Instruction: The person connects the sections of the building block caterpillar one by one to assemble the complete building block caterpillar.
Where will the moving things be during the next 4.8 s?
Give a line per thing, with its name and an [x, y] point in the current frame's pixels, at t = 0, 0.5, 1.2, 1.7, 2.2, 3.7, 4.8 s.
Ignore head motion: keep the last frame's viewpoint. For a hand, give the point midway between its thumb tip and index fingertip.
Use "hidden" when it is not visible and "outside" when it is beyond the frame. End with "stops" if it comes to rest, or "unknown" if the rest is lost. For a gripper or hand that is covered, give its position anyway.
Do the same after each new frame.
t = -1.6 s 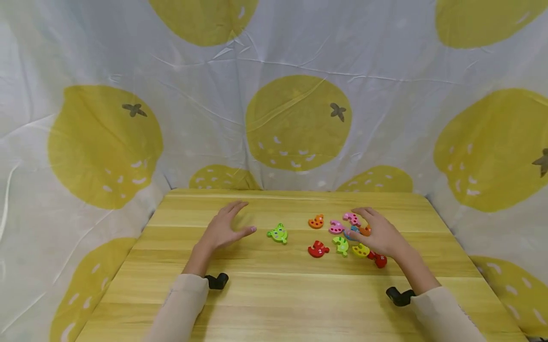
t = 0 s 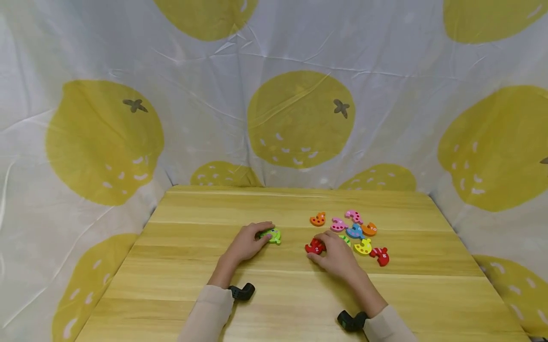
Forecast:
red caterpillar body block: [315, 247] [298, 243] [285, 241] [285, 242] [283, 244] stops
orange spotted caterpillar block: [318, 220] [318, 220] [318, 220] [318, 220] [318, 220] [313, 223] [293, 244]
right hand: [305, 248] [289, 243] [275, 242] [276, 244] [280, 237] [304, 223] [285, 245]

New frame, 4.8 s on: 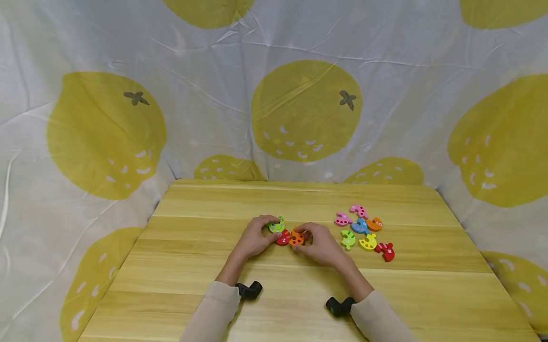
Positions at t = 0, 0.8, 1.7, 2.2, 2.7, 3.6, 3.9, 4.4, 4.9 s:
orange spotted caterpillar block: [296, 239] [294, 241] [291, 242] [292, 242] [288, 243] [285, 243] stops
pink spotted caterpillar block: [342, 220] [342, 220] [342, 220] [342, 220] [334, 218] [302, 231] [296, 232] stops
right hand: [289, 241] [286, 243] [322, 224] [333, 219] [325, 218] [293, 233] [288, 235] stops

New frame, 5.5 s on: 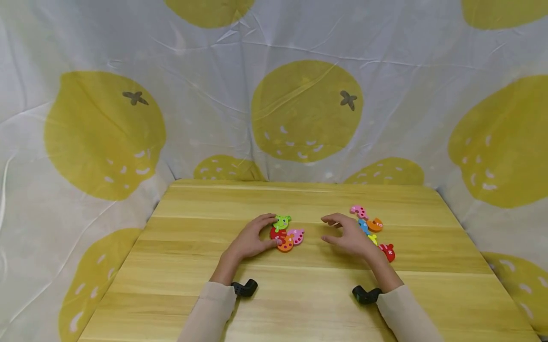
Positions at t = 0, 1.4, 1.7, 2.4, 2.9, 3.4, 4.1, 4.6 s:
green caterpillar body block: hidden [343, 236] [335, 231] [310, 228] [304, 232] stops
right hand: [317, 229] [332, 237] [326, 232] [301, 230] [296, 233] [297, 234] [329, 226] [357, 225]

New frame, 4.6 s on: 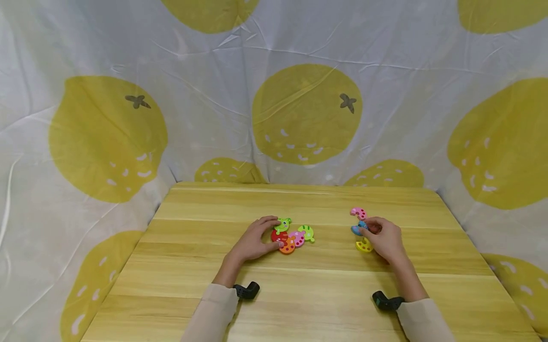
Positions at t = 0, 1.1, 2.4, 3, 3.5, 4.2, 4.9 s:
blue caterpillar body block: [359, 229] [348, 227] [313, 236] stops
right hand: [357, 226] [342, 227] [304, 235] [305, 237] [306, 236] [335, 235] [362, 243]

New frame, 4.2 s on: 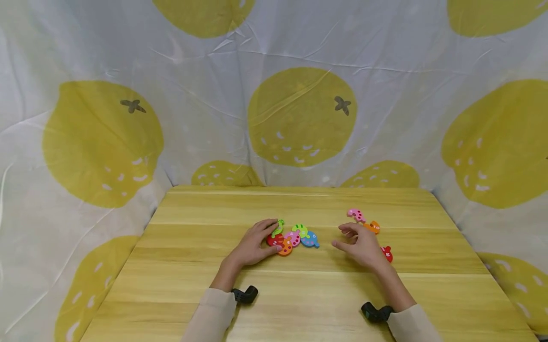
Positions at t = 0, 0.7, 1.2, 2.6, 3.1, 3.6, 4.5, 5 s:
yellow spotted caterpillar block: [362, 245] [363, 244] [356, 245] [320, 239] [319, 241] [318, 241] [315, 241] [313, 242]
right hand: [332, 236] [359, 244] [348, 246] [312, 239] [311, 241] [310, 241] [341, 238] [369, 249]

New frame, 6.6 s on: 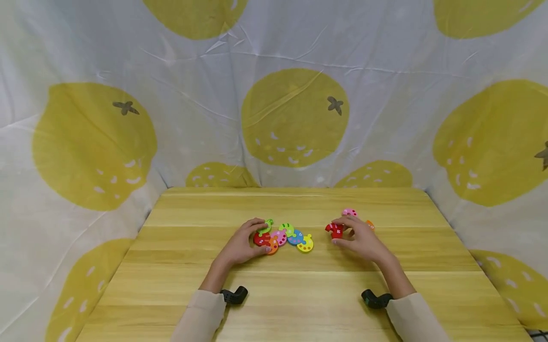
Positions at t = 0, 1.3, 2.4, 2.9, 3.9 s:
red caterpillar body block: [335, 231] [311, 234] stops
right hand: [327, 234] [306, 238] [319, 229] [340, 219] [340, 218]

